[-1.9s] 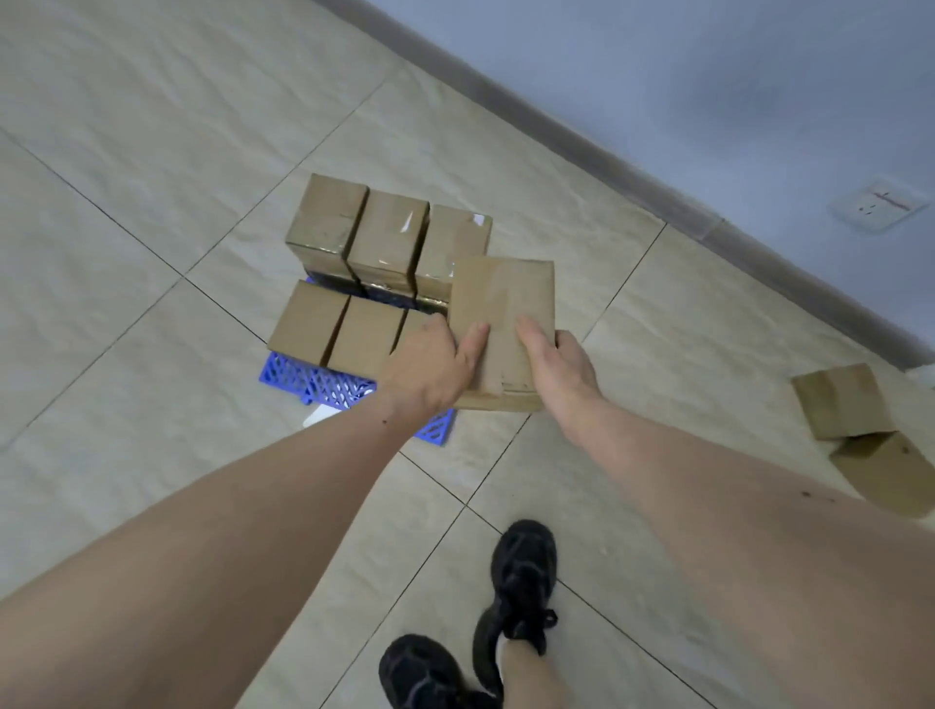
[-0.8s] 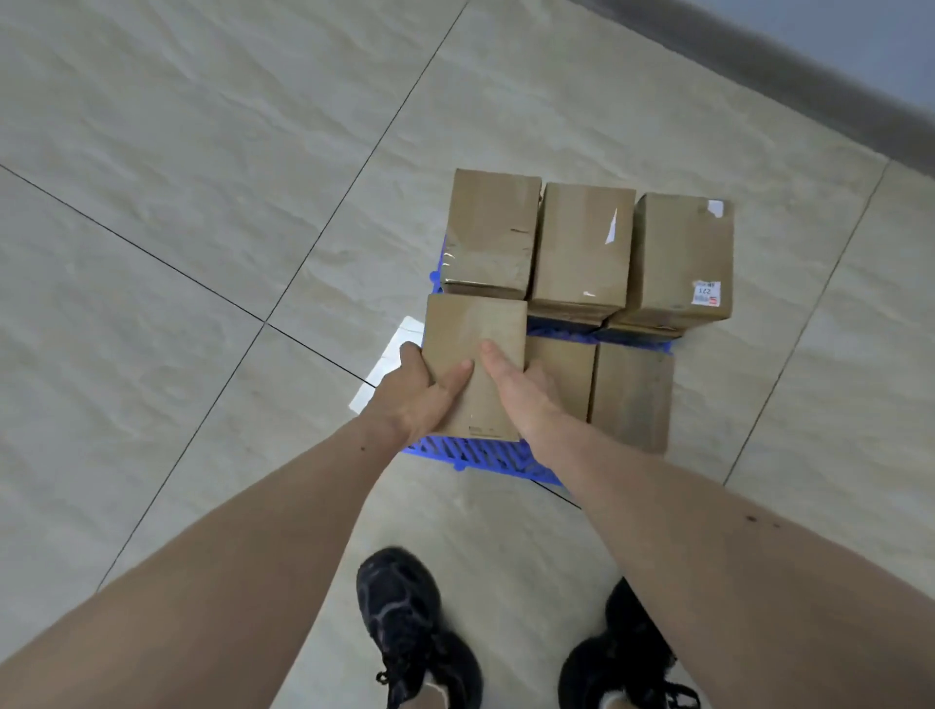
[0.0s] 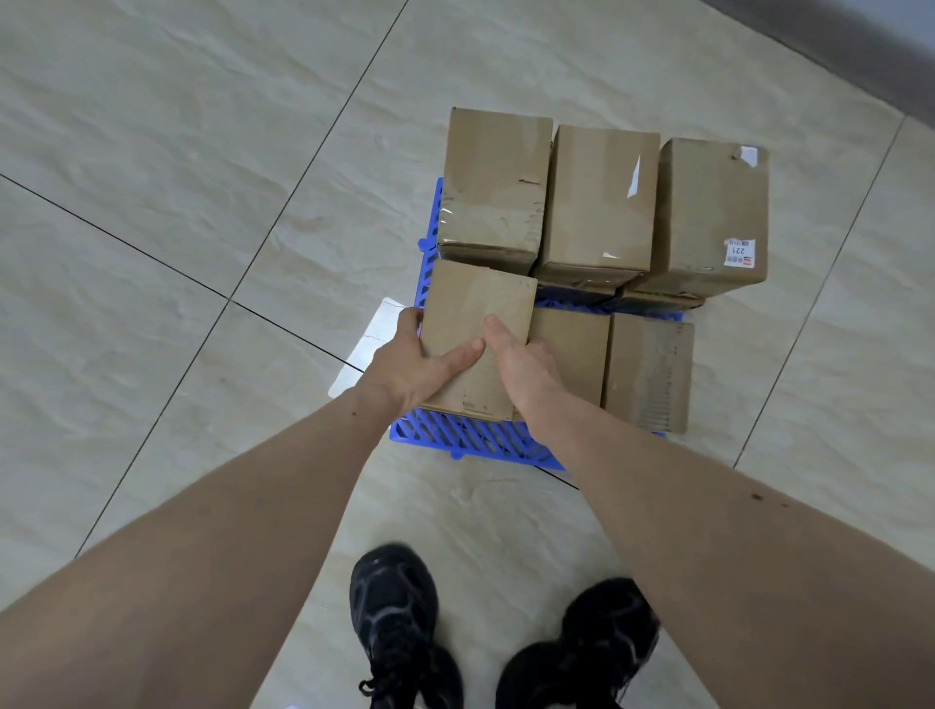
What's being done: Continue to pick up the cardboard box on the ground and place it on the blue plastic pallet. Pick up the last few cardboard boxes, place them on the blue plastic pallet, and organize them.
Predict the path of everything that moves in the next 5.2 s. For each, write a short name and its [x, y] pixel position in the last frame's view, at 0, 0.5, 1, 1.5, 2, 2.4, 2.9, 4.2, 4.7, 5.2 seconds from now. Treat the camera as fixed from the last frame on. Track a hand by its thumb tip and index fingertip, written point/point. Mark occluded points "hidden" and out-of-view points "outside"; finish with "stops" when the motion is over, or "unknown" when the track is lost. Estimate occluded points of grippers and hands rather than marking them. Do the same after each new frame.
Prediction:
large taped cardboard box: [475, 336] [466, 339] [469, 340] [450, 336] stops
left hand: [484, 339]/[436, 317] [484, 332]/[427, 321] [586, 303]/[532, 281] outside outside outside outside outside outside outside
right hand: [488, 319]/[512, 343] [508, 316]/[538, 334] [712, 347]/[688, 361] outside outside outside outside outside outside outside

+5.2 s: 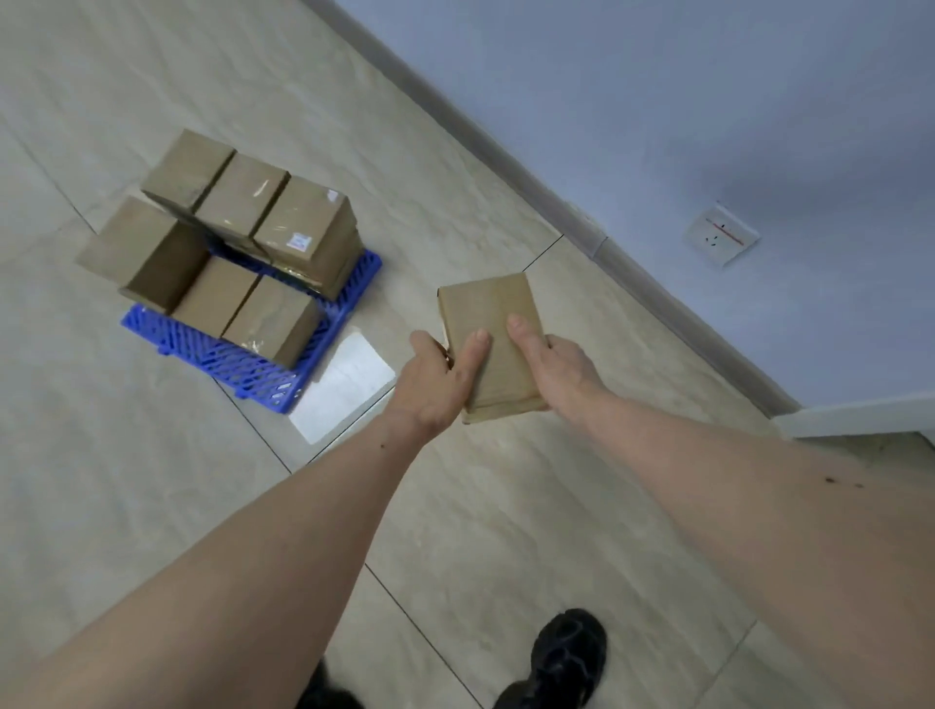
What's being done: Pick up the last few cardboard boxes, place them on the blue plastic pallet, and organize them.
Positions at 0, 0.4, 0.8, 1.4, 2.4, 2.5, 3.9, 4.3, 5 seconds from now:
narrow cardboard box: [494, 345] [264, 332] [181, 272] [199, 277] [188, 274] [183, 270] hidden hidden hidden
left hand: [484, 329]/[448, 356] [230, 312]/[220, 326] [147, 251]/[121, 273] [164, 247]/[135, 233] [166, 241]/[155, 217] [174, 234]/[166, 214] [707, 451]/[685, 426] [732, 497]/[708, 476] [724, 509]/[682, 499]
right hand: [511, 312]/[516, 357] [240, 297]/[279, 349] [131, 225]/[197, 281] [180, 250]/[214, 288] [205, 258]/[226, 287] [214, 259]/[234, 284] [769, 550]/[780, 566] [786, 542]/[811, 550] [742, 504]/[746, 518]

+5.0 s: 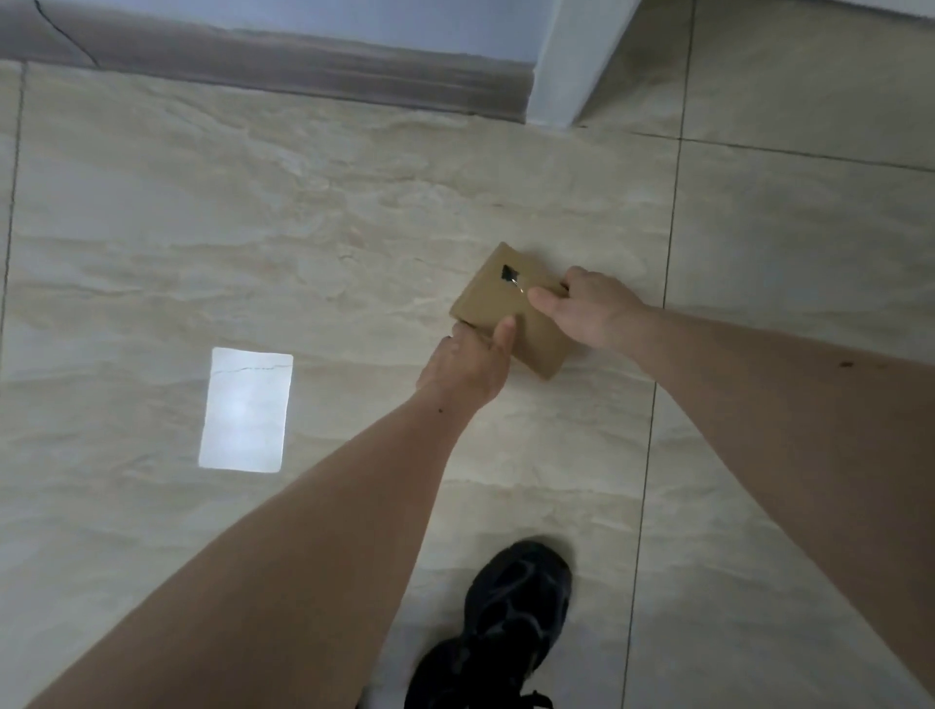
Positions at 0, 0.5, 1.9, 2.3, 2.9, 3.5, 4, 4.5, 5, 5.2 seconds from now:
cardboard box with black mark: [514, 308] [452, 275] outside outside outside outside outside stops
left hand: [509, 315]/[468, 336] [435, 248]/[399, 276] unknown
right hand: [532, 285]/[563, 292] [461, 238]/[509, 271] unknown

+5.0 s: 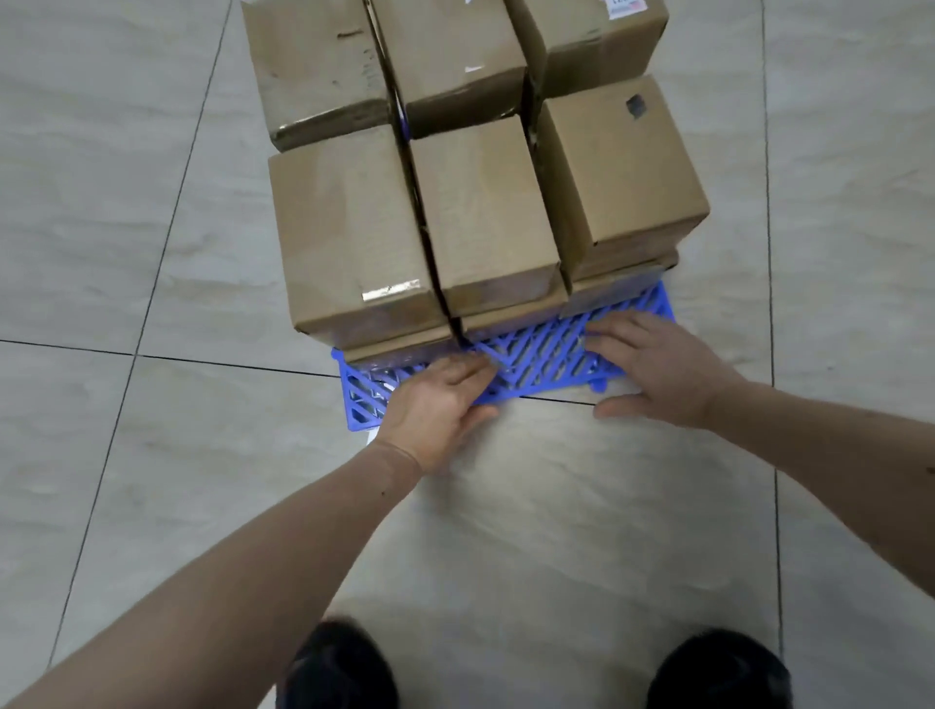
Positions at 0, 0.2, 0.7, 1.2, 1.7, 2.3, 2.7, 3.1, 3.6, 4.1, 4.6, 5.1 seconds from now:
large taped cardboard box: [355, 234] [355, 234] [353, 242] [274, 201] [257, 188] [255, 183] [278, 107] [298, 12] outside outside outside outside
narrow cardboard box: [484, 213] [484, 213] [482, 216] [405, 201] [391, 193] [388, 190] [403, 113] [422, 21] outside outside outside outside
cardboard box with black mark: [621, 172] [621, 172] [621, 180] [550, 191] [534, 189] [530, 187] [537, 108] [547, 15] outside outside outside outside
blue plastic pallet: [519, 355] [517, 359] [510, 359] [443, 352] [426, 345] [420, 342] [427, 282] [438, 210] [450, 157] [459, 120] [462, 97] [465, 71]
worn cardboard box: [314, 66] [314, 66] [317, 62] [294, 12] outside outside outside outside outside outside outside outside
cardboard box with torn white scrap: [450, 56] [450, 56] [452, 54] [423, 9] [418, 5] outside outside outside outside outside outside outside
cardboard box with white label: [592, 37] [592, 37] [593, 41] [565, 6] [556, 1] outside outside outside outside outside outside outside
left hand: [495, 402]/[486, 368] [500, 409]/[494, 374] [485, 405]/[483, 381] [402, 386]/[410, 363] [382, 379]/[395, 353] [358, 369]/[368, 348] [370, 296]/[386, 261] [368, 222]/[399, 194] [376, 161]/[416, 143] [390, 128]/[424, 115] [393, 112]/[427, 100] [395, 78]/[437, 63]
right hand: [594, 408]/[599, 348] [584, 403]/[578, 341] [575, 386]/[568, 345] [502, 395]/[494, 356] [477, 386]/[472, 345] [493, 396]/[494, 356] [476, 310]/[475, 267] [495, 232]/[492, 197] [511, 163]/[504, 133] [520, 117]/[510, 92] [528, 96]/[512, 71] [533, 79]/[516, 55]

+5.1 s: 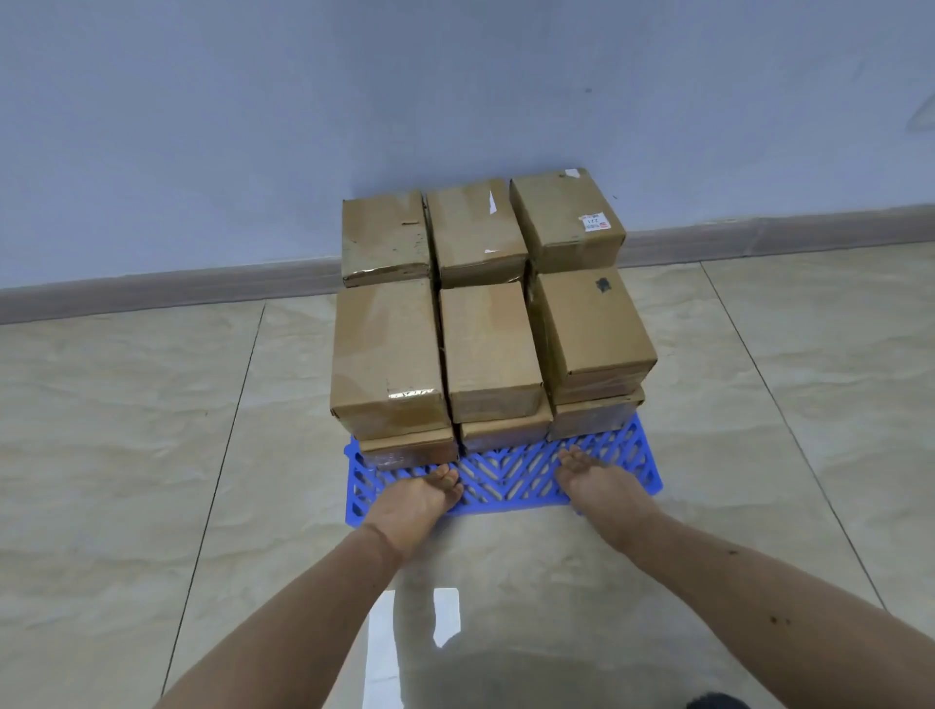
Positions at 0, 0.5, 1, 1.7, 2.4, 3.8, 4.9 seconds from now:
left hand: [428, 495]/[467, 465] [415, 503]/[461, 469] [456, 505]/[464, 504] [474, 209]/[451, 197] [411, 239]/[363, 208] [422, 239]/[374, 238] [417, 221]/[347, 226]
right hand: [578, 482]/[548, 448] [586, 487]/[554, 451] [581, 503]/[575, 470] [584, 200]/[602, 170] [555, 205]/[585, 228] [561, 214]/[580, 243] [572, 196]/[603, 229]

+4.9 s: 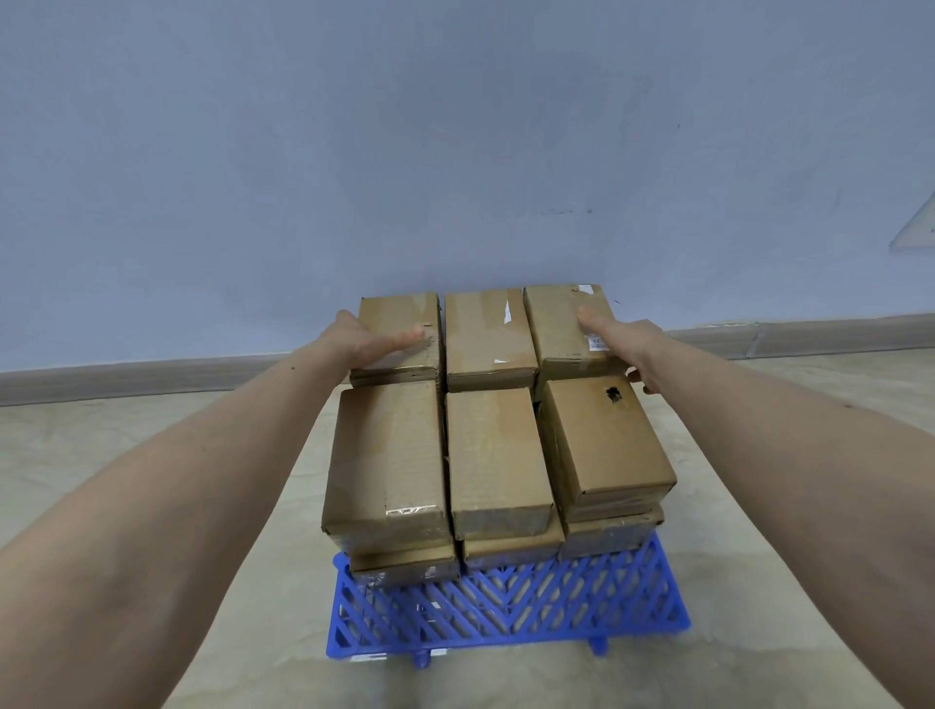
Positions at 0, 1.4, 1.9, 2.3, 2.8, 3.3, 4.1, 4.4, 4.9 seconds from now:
large taped cardboard box: [387, 462] [402, 453] stops
left hand: [426, 327]/[356, 326] [431, 440]/[405, 458] [432, 450]/[411, 461] [435, 448]/[408, 459] [428, 450]/[402, 460] [419, 396]/[378, 418] [389, 341]/[357, 351] [396, 354]/[378, 360] [397, 352]/[375, 365]
right hand: [578, 306]/[609, 335] [571, 423]/[616, 442] [570, 417]/[619, 433] [569, 413]/[615, 439] [567, 410]/[615, 443] [565, 378]/[640, 377] [481, 365]/[489, 356] stops

